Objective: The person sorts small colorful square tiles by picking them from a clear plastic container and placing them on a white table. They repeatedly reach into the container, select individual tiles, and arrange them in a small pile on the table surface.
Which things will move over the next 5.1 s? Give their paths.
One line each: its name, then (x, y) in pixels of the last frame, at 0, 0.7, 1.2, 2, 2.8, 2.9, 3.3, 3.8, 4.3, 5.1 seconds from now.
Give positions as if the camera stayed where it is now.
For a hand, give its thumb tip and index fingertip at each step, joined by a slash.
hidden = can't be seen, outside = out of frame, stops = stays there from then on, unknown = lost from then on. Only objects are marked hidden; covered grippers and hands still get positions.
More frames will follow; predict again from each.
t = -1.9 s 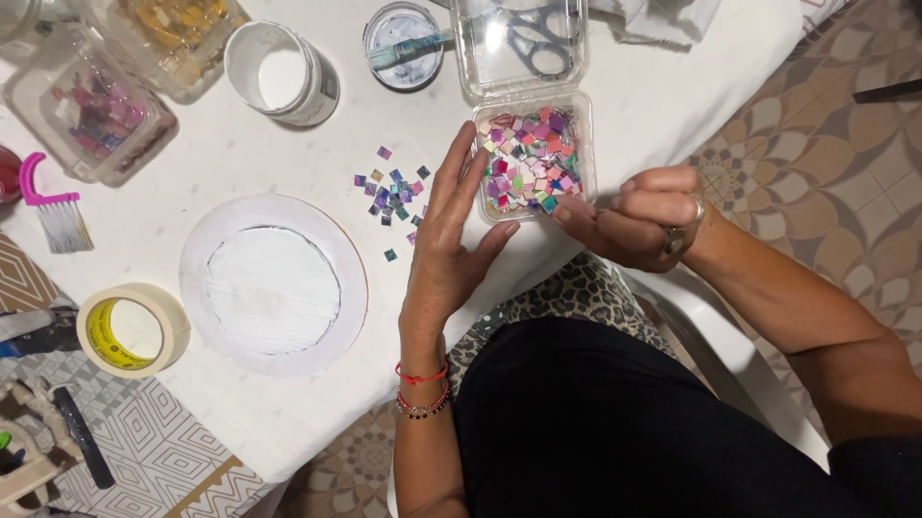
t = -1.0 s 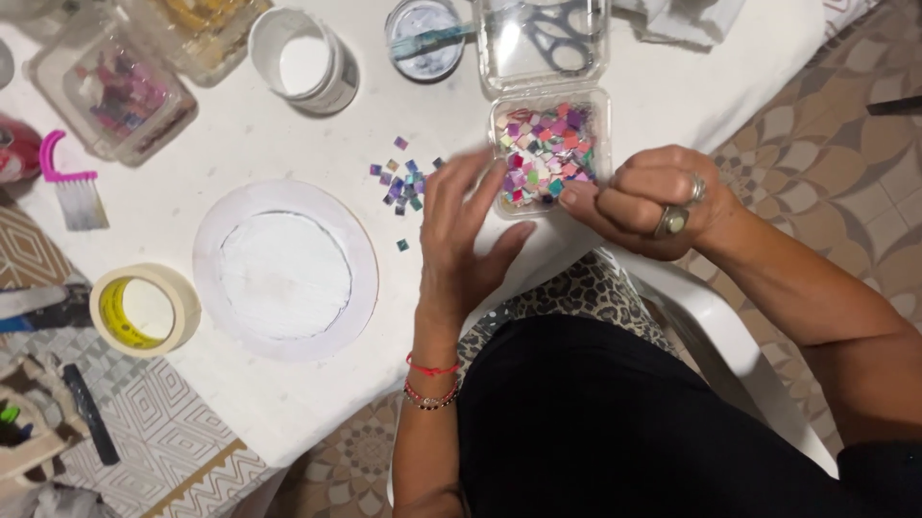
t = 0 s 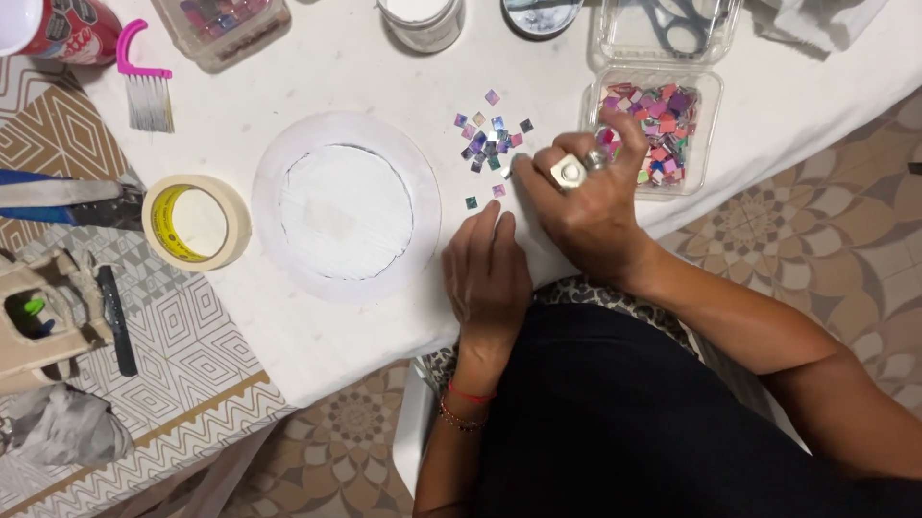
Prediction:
small dark green square tile: (471, 203) (485, 178) (494, 163) hidden hidden hidden hidden hidden hidden hidden
small pink-purple square tile: (498, 190) (510, 178) (517, 171) hidden hidden hidden hidden hidden hidden hidden
left hand: (502, 234)/(510, 214) (533, 209)/(534, 174) (577, 241)/(555, 178) (576, 204)/(527, 135) (608, 152)/(644, 142) (613, 148)/(629, 149) (601, 136)/(647, 111) (611, 156)/(655, 118) (605, 148)/(630, 141) (555, 130)/(553, 127)
right hand: (528, 157)/(526, 173) (617, 196)/(621, 175) (617, 192)/(646, 164) (637, 189)/(670, 168) (676, 191)/(719, 157) (674, 191)/(712, 160) (671, 192)/(691, 162) (672, 197)/(683, 164) (672, 195)/(681, 164) (666, 190)/(675, 162)

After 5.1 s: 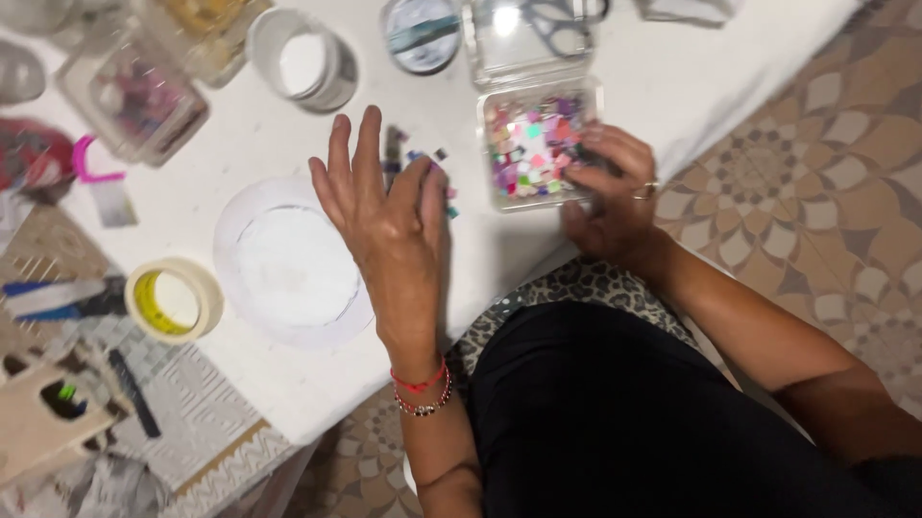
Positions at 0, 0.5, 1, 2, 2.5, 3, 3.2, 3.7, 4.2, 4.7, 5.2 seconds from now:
left hand: (436, 169)/(432, 167) (442, 182)/(460, 168) (491, 170)/(523, 135) (496, 163)/(515, 164) (513, 132)/(512, 54) (465, 141)/(483, 154) (373, 164)/(370, 177) (345, 175)/(355, 163) (564, 157)/(504, 107) (476, 165)/(501, 95) (490, 161)/(510, 111)
right hand: (569, 197)/(570, 168) (572, 204)/(616, 160) (571, 205)/(598, 166) (567, 203)/(584, 169) (566, 208)/(576, 170) (568, 206)/(574, 169) (567, 206)/(570, 171) (564, 204)/(602, 158) (574, 205)/(615, 157) (571, 203)/(602, 161) (570, 206)/(597, 165)

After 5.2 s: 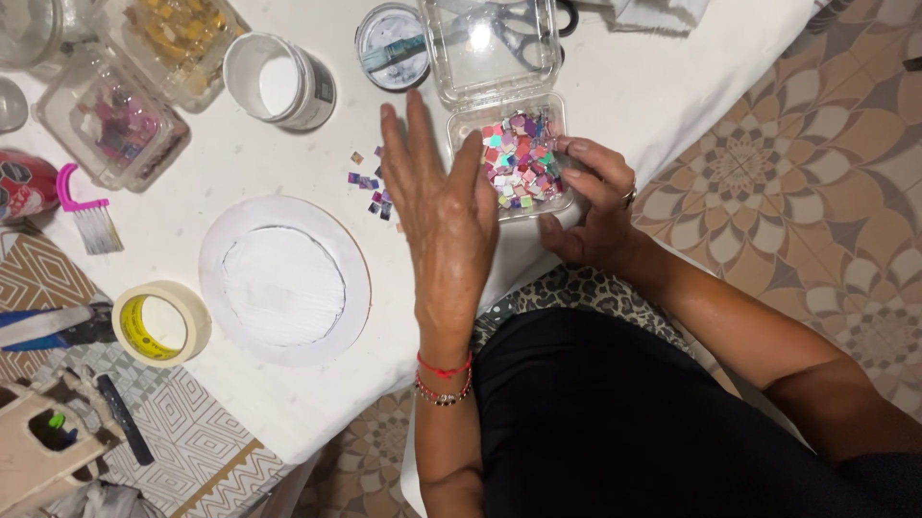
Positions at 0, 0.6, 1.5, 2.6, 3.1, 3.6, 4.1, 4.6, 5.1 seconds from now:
left hand: (466, 176)/(480, 127) (472, 183)/(510, 168) (484, 168)/(511, 184) (506, 162)/(500, 183) (401, 187)/(401, 154) (501, 184)/(511, 187) (505, 162)/(469, 138) (535, 199)/(479, 207) (555, 234)/(488, 200)
right hand: (546, 216)/(569, 175) (550, 217)/(590, 173) (548, 216)/(579, 175) (549, 220)/(577, 176) (548, 215)/(575, 177) (547, 218)/(575, 173) (548, 216)/(573, 175) stops

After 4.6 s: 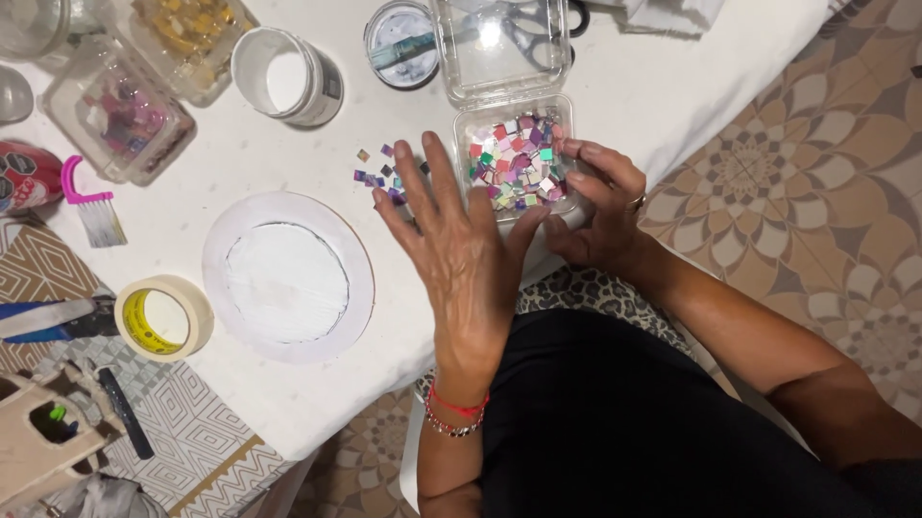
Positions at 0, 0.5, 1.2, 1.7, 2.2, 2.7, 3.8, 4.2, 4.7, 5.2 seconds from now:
left hand: (544, 201)/(487, 207) (563, 236)/(496, 201) (475, 183)/(479, 201) (482, 165)/(491, 173) (457, 174)/(463, 182) (449, 189)/(454, 191) (508, 174)/(507, 177) (435, 168)/(446, 168) (528, 244)/(487, 190) (519, 241)/(483, 200)
right hand: (555, 217)/(574, 178) (556, 227)/(576, 179) (556, 219)/(570, 181) (552, 220)/(565, 181) (550, 220)/(564, 183) (551, 215)/(567, 178) (551, 221)/(568, 181) (549, 218)/(565, 181) (549, 220)/(551, 188) (550, 217)/(549, 188)

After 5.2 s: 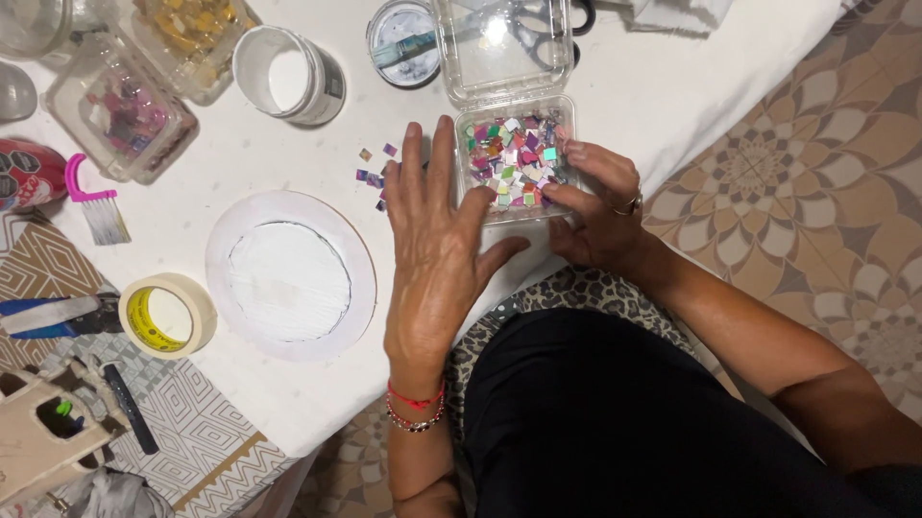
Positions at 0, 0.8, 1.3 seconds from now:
left hand: (521, 240)/(485, 199) (553, 237)/(515, 141) (445, 169)/(470, 154)

